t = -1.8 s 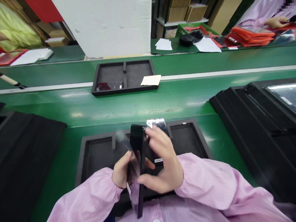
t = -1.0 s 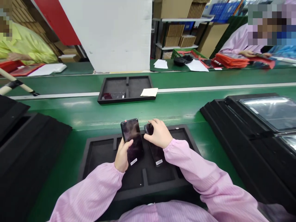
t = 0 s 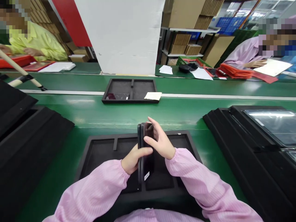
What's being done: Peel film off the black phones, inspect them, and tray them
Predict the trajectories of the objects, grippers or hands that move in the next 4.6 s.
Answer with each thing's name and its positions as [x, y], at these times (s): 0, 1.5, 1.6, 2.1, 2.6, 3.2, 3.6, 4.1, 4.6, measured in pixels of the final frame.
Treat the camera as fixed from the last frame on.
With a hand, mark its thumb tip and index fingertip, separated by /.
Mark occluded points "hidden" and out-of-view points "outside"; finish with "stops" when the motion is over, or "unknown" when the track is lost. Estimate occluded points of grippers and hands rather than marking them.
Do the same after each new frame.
black phone: [140, 155] [148, 166] [146, 169] [148, 167] [148, 167] [148, 167] [149, 170] [150, 172] [150, 172]
black phone: [148, 153] [151, 166] [150, 169] [151, 167] [152, 167] [153, 168] [156, 171] [153, 172] [154, 172]
right hand: [142, 138]/[147, 118] [141, 140]/[138, 141] [143, 137]/[138, 140] [147, 131]/[139, 138] [147, 130]/[139, 136] [150, 132]/[140, 130] [149, 133]/[138, 142] stops

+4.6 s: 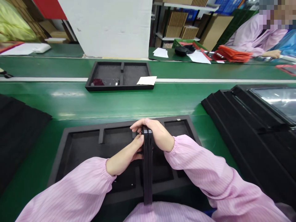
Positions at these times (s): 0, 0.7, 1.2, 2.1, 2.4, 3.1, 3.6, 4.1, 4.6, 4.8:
black phone: [146, 165] [145, 169] [135, 151] [143, 155] [142, 156] [143, 157] [143, 158] [143, 160] [144, 161] [144, 163]
black phone: [150, 165] [151, 169] [144, 150] [152, 154] [151, 155] [153, 156] [152, 157] [152, 158] [153, 160] [153, 162]
left hand: [146, 132]/[153, 133] [163, 161]/[156, 140] [152, 166]/[145, 121] [159, 168]/[149, 129] [158, 168]/[150, 130] [157, 167]/[149, 132] [155, 163]/[149, 135] [155, 163]/[149, 132] [156, 166]/[150, 132] [157, 168]/[153, 132]
right hand: [142, 117]/[131, 130] [145, 118]/[132, 127] [137, 194]/[130, 122] [146, 210]/[136, 130] [140, 205]/[137, 132] [145, 216]/[132, 132] [154, 186]/[132, 136] [156, 184]/[132, 136] [157, 184]/[132, 139] [158, 183]/[133, 143]

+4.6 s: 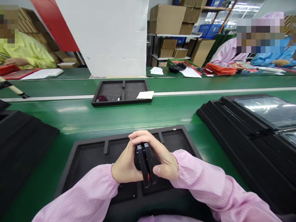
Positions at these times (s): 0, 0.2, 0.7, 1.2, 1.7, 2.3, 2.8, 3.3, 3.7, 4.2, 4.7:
black phone: [142, 165] [142, 167] [145, 171] [146, 168] [139, 164] [149, 148] [147, 147] stops
black phone: [150, 164] [150, 166] [153, 170] [154, 167] [146, 162] [156, 148] [153, 146] stops
left hand: [154, 173]/[147, 141] [155, 174]/[150, 140] [155, 173]/[157, 144] [156, 172]/[156, 140] [149, 163]/[151, 161] [143, 152]/[137, 125] [144, 149]/[153, 148] [153, 172]/[154, 147] [154, 170]/[155, 149] [153, 169]/[154, 145] [153, 167]/[153, 142]
right hand: [152, 180]/[132, 145] [152, 178]/[133, 149] [152, 143]/[132, 153] [152, 140]/[133, 147] [142, 128]/[138, 123] [148, 129]/[144, 120] [144, 128]/[143, 116] [144, 126]/[144, 117] [144, 125]/[145, 117] [144, 128]/[145, 116] [145, 128]/[146, 115]

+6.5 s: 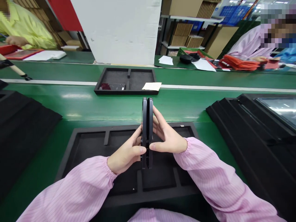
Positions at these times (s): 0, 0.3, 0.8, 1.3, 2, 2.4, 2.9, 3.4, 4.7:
left hand: [151, 147]/[149, 125] [147, 148]/[148, 125] [149, 146]/[149, 127] [152, 153]/[149, 122] [147, 142]/[147, 125] [148, 143]/[147, 126] [146, 139]/[148, 125] [142, 133]/[149, 127] [160, 159]/[152, 126]
right hand: [147, 150]/[150, 103] [145, 151]/[149, 103] [145, 151]/[148, 103] [147, 157]/[151, 103] [145, 144]/[148, 106] [145, 145]/[148, 106] [145, 142]/[148, 107] [141, 139]/[145, 109] [144, 141]/[149, 111]

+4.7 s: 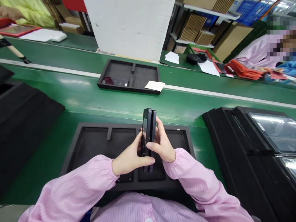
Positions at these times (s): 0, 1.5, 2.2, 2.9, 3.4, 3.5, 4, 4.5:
black phone: [146, 139] [147, 146] [146, 162] stops
black phone: [153, 140] [152, 147] [152, 163] [154, 165] [153, 166] stops
left hand: [156, 160]/[152, 129] [153, 168]/[150, 138] [157, 162]/[152, 138] stops
right hand: [144, 144]/[150, 115] [146, 135]/[147, 115] [150, 154]/[152, 132] [145, 173]/[149, 146] [146, 173]/[149, 147] [148, 174]/[149, 147] [149, 172]/[149, 147] [148, 175]/[148, 146]

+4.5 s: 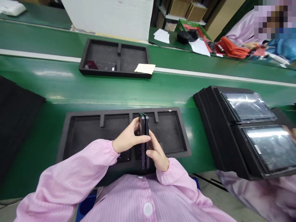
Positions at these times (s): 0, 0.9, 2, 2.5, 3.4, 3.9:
black phone: [142, 142] [146, 155] [147, 157] [149, 151] [145, 145] [146, 156]
black phone: [148, 143] [153, 155] [154, 156] [157, 151] [150, 143] [151, 159]
left hand: [151, 137]/[147, 121] [155, 174]/[157, 136] [158, 179]/[156, 134] [159, 170]/[159, 131] [164, 160]/[144, 125] [154, 177]/[170, 140]
right hand: [145, 151]/[143, 127] [139, 153]/[145, 127] [137, 162]/[141, 133] [138, 161]/[139, 135] [142, 151]/[144, 134] [149, 154]/[146, 143]

